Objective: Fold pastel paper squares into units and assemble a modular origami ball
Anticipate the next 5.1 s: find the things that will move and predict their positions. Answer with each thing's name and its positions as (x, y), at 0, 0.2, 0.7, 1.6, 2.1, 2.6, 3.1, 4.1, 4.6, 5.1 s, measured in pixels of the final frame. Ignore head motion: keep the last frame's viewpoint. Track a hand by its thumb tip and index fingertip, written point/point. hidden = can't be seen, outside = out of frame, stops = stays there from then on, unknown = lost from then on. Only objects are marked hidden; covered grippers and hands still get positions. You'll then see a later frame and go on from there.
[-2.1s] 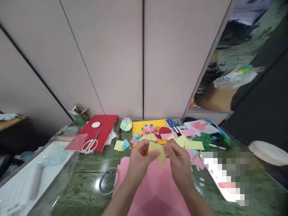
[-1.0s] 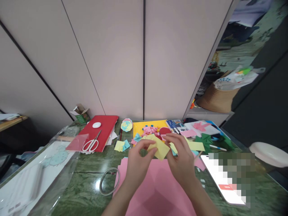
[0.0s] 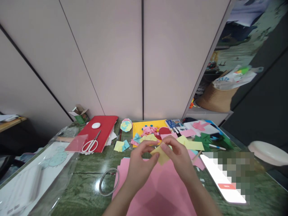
folded yellow paper square: (162, 154) (162, 156) (155, 149) (154, 152) (155, 152) (156, 152) (159, 153) (159, 154) (161, 154) (164, 151)
left hand: (158, 154)/(158, 145) (160, 153)/(161, 149) (151, 147)/(150, 138) (151, 149)/(152, 138) (151, 145)/(152, 139) (154, 147)/(153, 142) (158, 151)/(155, 145) (154, 150)/(150, 144) (154, 151)/(157, 152) (157, 154)/(159, 146)
right hand: (162, 143)/(164, 150) (163, 143)/(165, 150) (163, 157)/(157, 153) (160, 162)/(157, 156) (160, 160)/(156, 147) (161, 156)/(160, 155) (160, 149)/(162, 147) (161, 145)/(162, 150) (161, 146)/(164, 151) (160, 148)/(160, 151)

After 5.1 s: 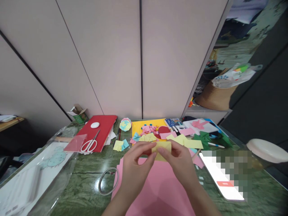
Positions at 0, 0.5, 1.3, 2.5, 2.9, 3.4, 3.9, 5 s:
folded yellow paper square: (163, 150) (163, 147) (163, 147) (160, 157) (160, 156) (160, 156) (157, 151) (157, 150)
left hand: (155, 153)/(158, 145) (156, 152)/(151, 135) (156, 154)/(154, 144) (153, 150)/(151, 147) (152, 149)/(150, 147) (153, 150)/(151, 146) (150, 146)/(148, 145) (147, 145)/(144, 144)
right hand: (158, 147)/(158, 150) (161, 144)/(158, 144) (160, 145)/(158, 143) (164, 143)/(170, 156) (174, 142)/(164, 153) (171, 141)/(162, 152) (154, 151)/(155, 158) (148, 160)/(147, 155)

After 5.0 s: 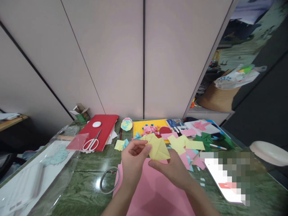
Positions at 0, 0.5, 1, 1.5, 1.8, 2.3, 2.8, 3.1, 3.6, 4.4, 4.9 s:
folded yellow paper square: (159, 150) (159, 150) (159, 150) (158, 149) (159, 151) (162, 147) (165, 146) (163, 146) (159, 147) (155, 149) (154, 151)
left hand: (150, 145)/(146, 144) (154, 146)/(150, 142) (160, 153)/(155, 146) (160, 149)/(155, 144) (161, 152)/(157, 145) (157, 149)/(153, 145) (153, 148)/(155, 143) (156, 150)/(157, 143) (161, 152)/(159, 141) (154, 150)/(155, 139) (151, 143)/(151, 139)
right hand: (150, 160)/(149, 155) (159, 147)/(163, 156) (158, 147)/(161, 154) (161, 145)/(166, 155) (164, 143)/(168, 153) (170, 140)/(171, 149) (172, 139)/(173, 147) (170, 139)/(170, 146) (161, 146)/(163, 145) (163, 145)/(162, 144) (163, 152)/(157, 154)

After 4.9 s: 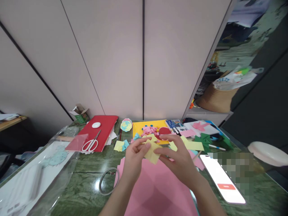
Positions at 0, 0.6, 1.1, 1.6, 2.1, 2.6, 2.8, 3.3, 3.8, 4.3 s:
folded yellow paper square: (153, 152) (156, 152) (158, 154) (158, 150) (160, 152) (160, 153) (160, 153) (160, 152) (165, 161) (171, 174)
left hand: (150, 144)/(150, 139) (159, 152)/(157, 144) (156, 149)/(156, 144) (155, 149)/(153, 143) (156, 151)/(152, 145) (155, 152)/(152, 146) (155, 151)/(153, 145) (155, 151)/(152, 145) (158, 163)/(163, 159) (162, 182)/(170, 171)
right hand: (162, 152)/(156, 154) (160, 147)/(163, 154) (160, 147)/(164, 146) (161, 146)/(164, 150) (160, 147)/(162, 152) (161, 146)/(163, 152) (162, 146)/(164, 153) (159, 148)/(162, 152) (162, 158)/(159, 156) (168, 172)/(163, 169)

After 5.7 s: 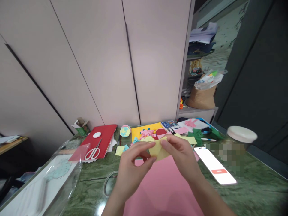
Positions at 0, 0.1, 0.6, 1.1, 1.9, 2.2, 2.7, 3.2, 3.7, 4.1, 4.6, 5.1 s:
left hand: (153, 156)/(155, 144) (152, 157)/(155, 144) (152, 156)/(154, 142) (153, 156)/(155, 142) (152, 154)/(149, 138) (152, 154)/(149, 138) (152, 154)/(147, 136) (152, 154)/(151, 153) (151, 156)/(156, 146) (152, 156)/(155, 145) (150, 153)/(155, 145) (151, 153)/(153, 143)
right hand: (162, 139)/(164, 150) (163, 137)/(165, 150) (166, 136)/(169, 149) (158, 140)/(161, 149) (156, 140)/(157, 146) (155, 140)/(157, 145) (153, 143)/(154, 146) (154, 143)/(154, 145) (155, 144)/(156, 147) (155, 145)/(155, 147) (156, 142)/(155, 145) (158, 140)/(159, 146)

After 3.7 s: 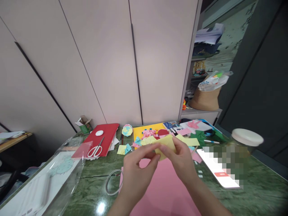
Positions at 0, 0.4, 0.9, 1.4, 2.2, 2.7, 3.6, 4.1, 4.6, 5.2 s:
folded yellow paper square: (164, 146) (164, 146) (162, 146) (162, 147) (164, 150) (161, 146) (160, 142) (159, 145) (155, 142) (154, 140)
left hand: (155, 155)/(160, 145) (156, 156)/(160, 145) (154, 152)/(159, 144) (155, 153)/(158, 142) (157, 153)/(157, 141) (154, 150)/(154, 139) (153, 150)/(152, 137) (151, 145)/(150, 144) (146, 141)/(145, 140) (145, 140)/(143, 139)
right hand: (160, 143)/(160, 146) (160, 144)/(159, 147) (161, 141)/(159, 144) (163, 139)/(163, 146) (170, 135)/(168, 147) (160, 140)/(159, 148) (156, 144)/(157, 148) (154, 148)/(158, 154) (153, 149)/(155, 158) (152, 152)/(152, 155)

